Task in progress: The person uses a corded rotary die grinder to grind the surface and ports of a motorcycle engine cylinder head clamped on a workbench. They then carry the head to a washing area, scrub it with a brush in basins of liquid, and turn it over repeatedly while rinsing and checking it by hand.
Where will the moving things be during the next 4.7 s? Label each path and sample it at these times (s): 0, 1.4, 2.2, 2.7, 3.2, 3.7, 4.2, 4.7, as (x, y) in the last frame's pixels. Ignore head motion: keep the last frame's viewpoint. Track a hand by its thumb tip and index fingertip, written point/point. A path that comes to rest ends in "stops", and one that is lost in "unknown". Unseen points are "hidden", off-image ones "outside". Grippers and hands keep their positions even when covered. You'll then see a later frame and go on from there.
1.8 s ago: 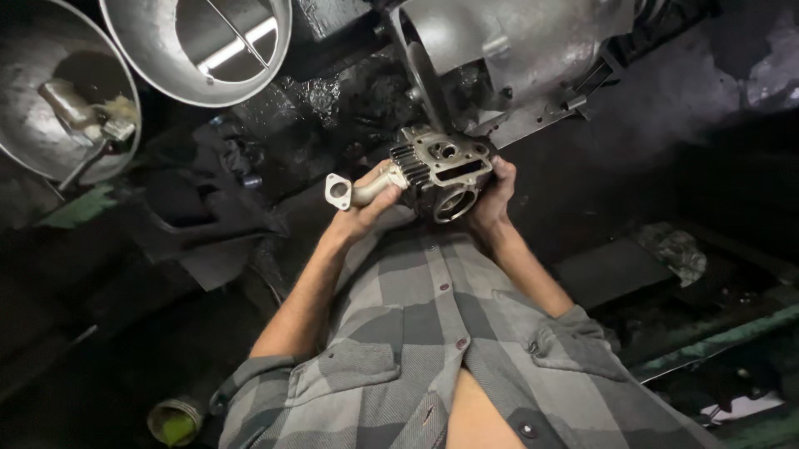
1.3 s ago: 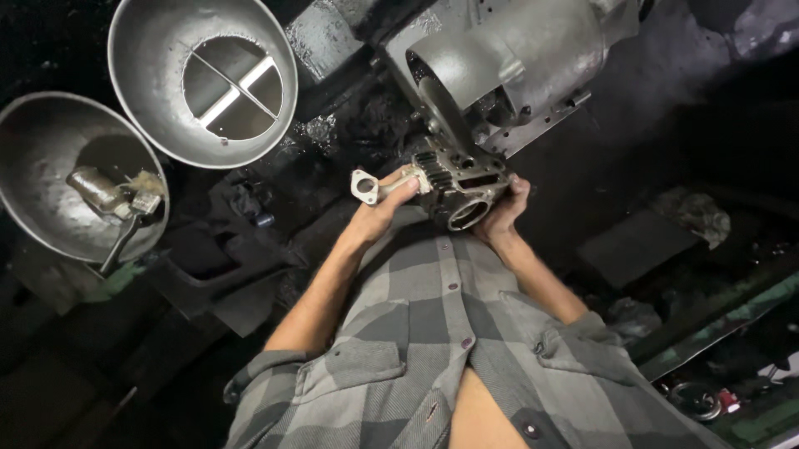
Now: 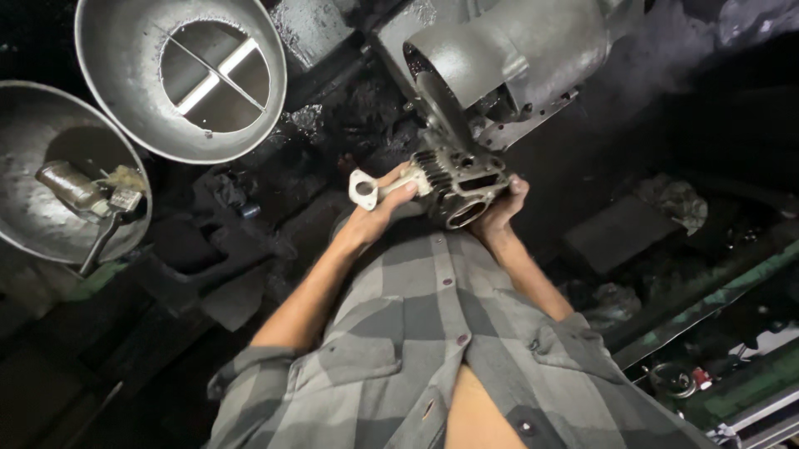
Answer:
finned metal cylinder head with intake pipe: (458, 185) (466, 179) (437, 169) (464, 170) (450, 177) (450, 175) (467, 247) (440, 188)
left hand: (412, 188)/(419, 165) (422, 165)/(439, 156) (389, 169)/(405, 158) (421, 151)/(434, 154) (396, 170)/(415, 163) (408, 142)/(424, 145) (441, 180)/(460, 198) (402, 148)/(443, 163)
right hand: (518, 178)/(480, 158) (524, 165)/(487, 146) (496, 156)/(462, 141) (521, 161)/(479, 147) (507, 157)/(468, 147) (511, 163)/(480, 150) (519, 274)/(500, 221) (490, 185)/(470, 161)

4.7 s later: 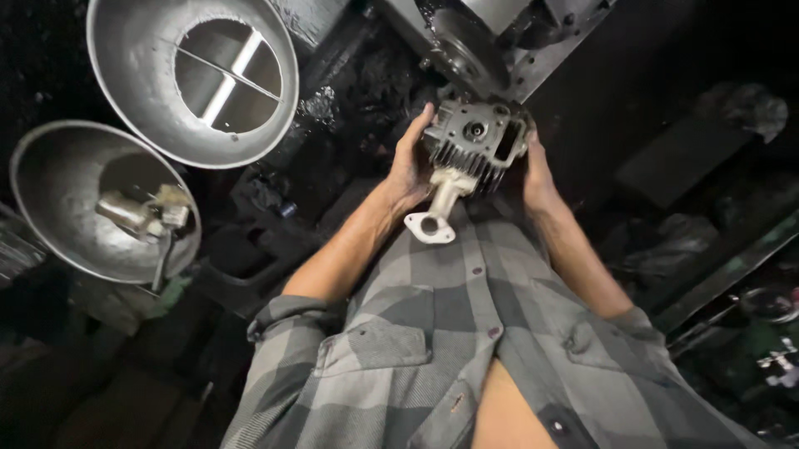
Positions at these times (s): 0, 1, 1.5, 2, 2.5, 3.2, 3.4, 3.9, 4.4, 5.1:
finned metal cylinder head with intake pipe: (476, 141) (467, 124) (503, 147) (476, 150) (480, 117) (488, 137) (484, 127) (470, 122) (544, 145) (480, 145)
left hand: (428, 107)/(474, 113) (464, 118)/(441, 86) (431, 125)/(462, 116) (426, 121)/(459, 113) (443, 83)/(459, 78) (466, 153)/(442, 100) (476, 132)/(432, 92) (470, 136)/(418, 98) (498, 177)/(495, 106) (453, 186)/(431, 128)
right hand: (532, 126)/(503, 105) (507, 83)/(473, 97) (545, 112)/(495, 116) (517, 205)/(510, 134) (516, 119)/(504, 103) (545, 139)/(503, 117) (550, 112)/(500, 103) (545, 97)/(475, 97) (596, 179)/(574, 108) (536, 156)/(497, 129)

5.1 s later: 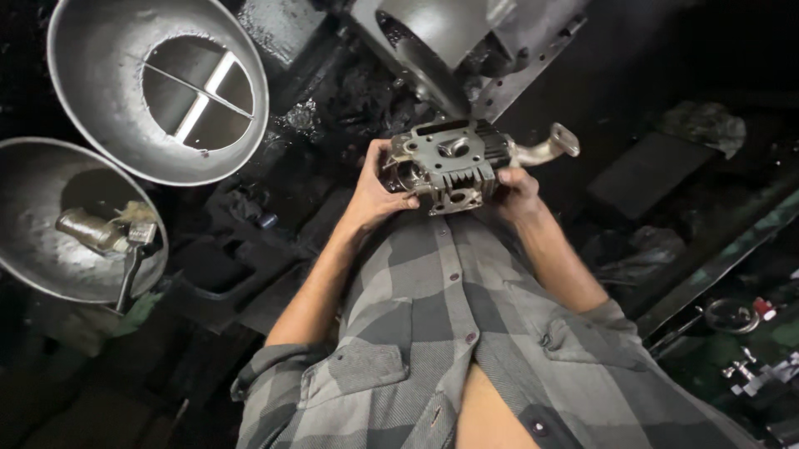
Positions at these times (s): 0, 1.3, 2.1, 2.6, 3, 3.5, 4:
finned metal cylinder head with intake pipe: (451, 165) (451, 149) (442, 153) (474, 151) (461, 147) (442, 145) (504, 158)
left hand: (423, 205)/(403, 147) (431, 167)/(410, 114) (425, 190)/(395, 123) (450, 175)/(433, 114) (439, 166)/(412, 110) (424, 173)/(396, 113) (471, 186)/(457, 117)
right hand: (504, 176)/(467, 148) (511, 142)/(470, 123) (496, 158)/(458, 130) (526, 161)/(484, 140) (514, 153)/(473, 129) (497, 148)/(456, 130) (548, 192)/(528, 142)

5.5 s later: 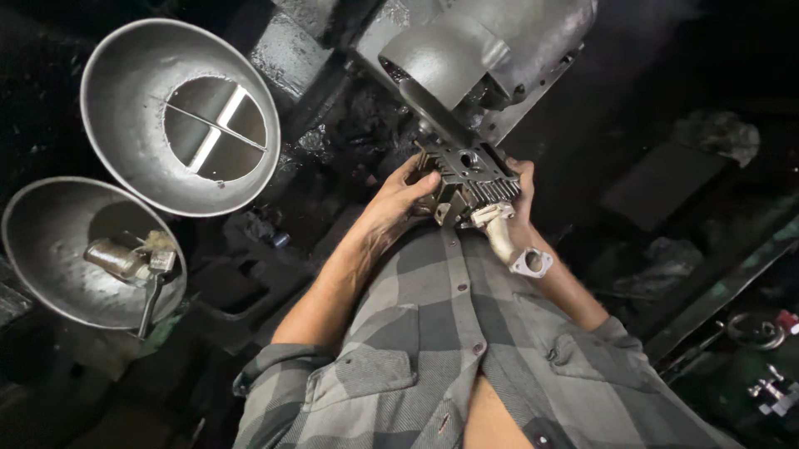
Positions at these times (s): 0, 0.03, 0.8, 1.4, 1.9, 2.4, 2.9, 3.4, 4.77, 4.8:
finned metal cylinder head with intake pipe: (469, 181) (471, 182) (577, 207) (489, 179) (479, 171) (516, 178) (498, 182) (471, 178) (558, 195) (562, 200)
left hand: (436, 174)/(441, 154) (438, 174)/(443, 155) (527, 253)/(534, 155) (456, 170)/(454, 152) (434, 148)/(450, 150) (484, 187)/(471, 146) (480, 208)/(458, 154) (448, 209)/(433, 153) (512, 228)/(502, 158) (515, 232)/(509, 163)
right hand: (516, 157)/(468, 165) (518, 158)/(470, 165) (647, 185)/(593, 179) (529, 143)/(489, 150) (533, 140)/(489, 144) (576, 148)/(533, 150) (550, 150)/(512, 153) (509, 140)/(480, 146) (610, 189)/(586, 151) (621, 197)/(598, 153)

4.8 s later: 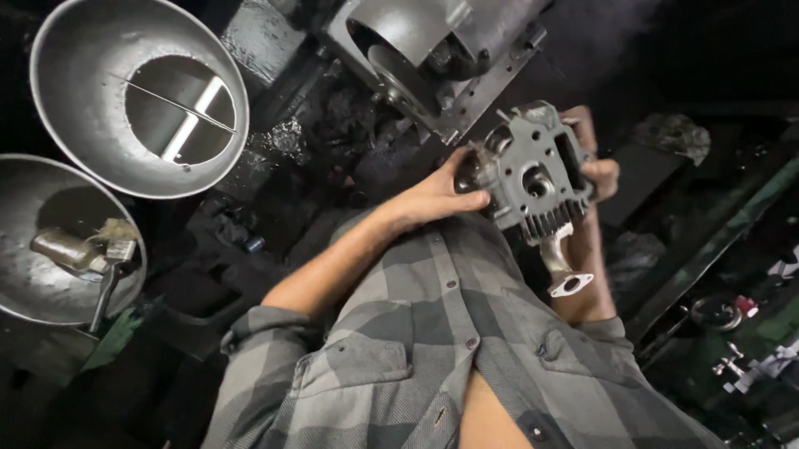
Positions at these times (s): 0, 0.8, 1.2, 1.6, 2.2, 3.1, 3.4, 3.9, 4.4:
finned metal cylinder head with intake pipe: (531, 173) (435, 166) (428, 162) (468, 150) (440, 160) (452, 151) (456, 173) (447, 167) (443, 152)
left hand: (487, 207)/(480, 145) (421, 157)/(422, 152) (417, 145)/(425, 146) (465, 160)/(455, 131) (445, 198)/(415, 137) (454, 193)/(423, 132) (441, 226)/(431, 148) (411, 169)/(416, 145) (404, 145)/(425, 141)
right hand: (584, 163)/(562, 123) (451, 134)/(449, 136) (446, 128)/(440, 129) (494, 134)/(496, 125) (451, 188)/(463, 135) (466, 182)/(472, 130) (473, 202)/(489, 145) (467, 164)/(464, 147) (456, 130)/(453, 126)

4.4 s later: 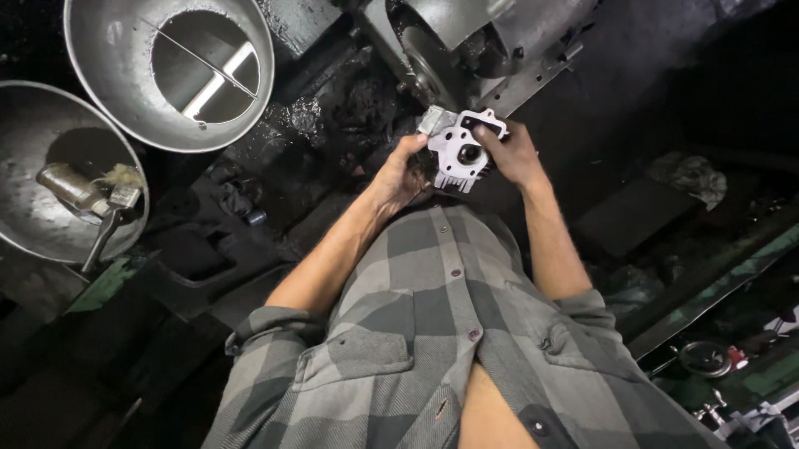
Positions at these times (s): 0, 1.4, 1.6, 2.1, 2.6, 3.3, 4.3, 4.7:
finned metal cylinder head with intake pipe: (459, 151) (435, 151) (440, 151) (450, 158) (428, 145) (436, 146) (475, 166) (456, 153)
left hand: (422, 137)/(444, 137) (400, 166)/(406, 132) (407, 160)/(412, 130) (421, 157)/(428, 134) (393, 176)/(396, 130) (419, 152)/(405, 127) (435, 174)/(448, 147) (418, 134)/(441, 133)
right hand: (476, 131)/(473, 128) (456, 151)/(456, 124) (458, 151)/(463, 120) (468, 161)/(478, 133) (448, 160)/(451, 127) (468, 133)/(472, 106) (489, 169)/(496, 139) (472, 148)/(498, 132)

